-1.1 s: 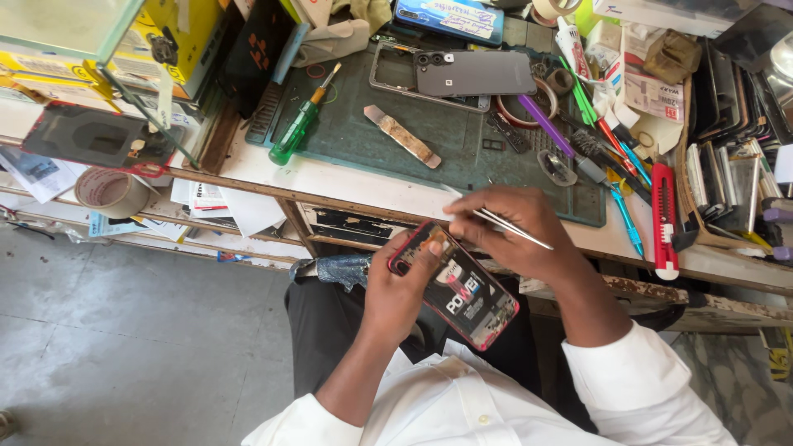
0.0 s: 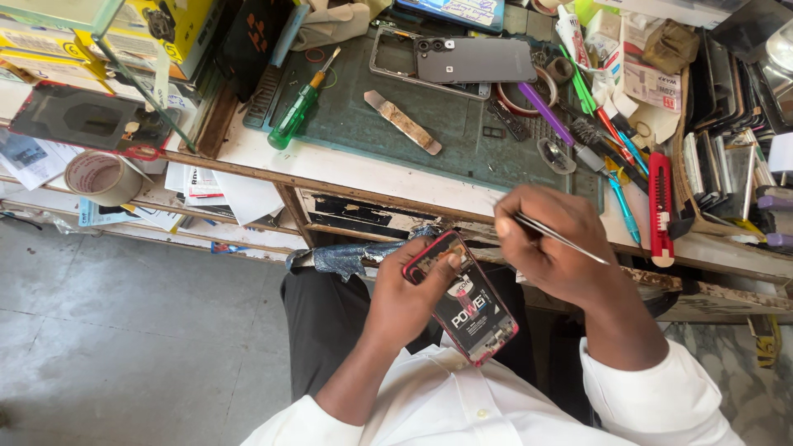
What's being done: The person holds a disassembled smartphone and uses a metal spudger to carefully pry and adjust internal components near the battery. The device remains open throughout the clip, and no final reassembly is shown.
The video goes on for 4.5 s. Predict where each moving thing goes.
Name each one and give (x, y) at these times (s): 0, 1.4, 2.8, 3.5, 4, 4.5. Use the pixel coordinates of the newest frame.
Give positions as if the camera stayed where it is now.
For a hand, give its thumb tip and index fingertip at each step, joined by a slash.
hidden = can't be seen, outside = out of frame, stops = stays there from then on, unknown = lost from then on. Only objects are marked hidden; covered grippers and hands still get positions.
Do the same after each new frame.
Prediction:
opened red-framed smartphone with exposed battery: (461, 297) (453, 283) (470, 275) stops
slim silver metal spudger: (555, 237) (560, 267) (508, 245) (517, 246) (514, 245) (506, 239)
left hand: (458, 258)/(456, 258) (436, 232)/(440, 234) (438, 226)/(450, 229) stops
right hand: (498, 225)/(508, 227) (536, 263)/(520, 248) (474, 234)/(477, 220) (477, 234)/(481, 223) (474, 233)/(479, 222) (469, 230)/(472, 218)

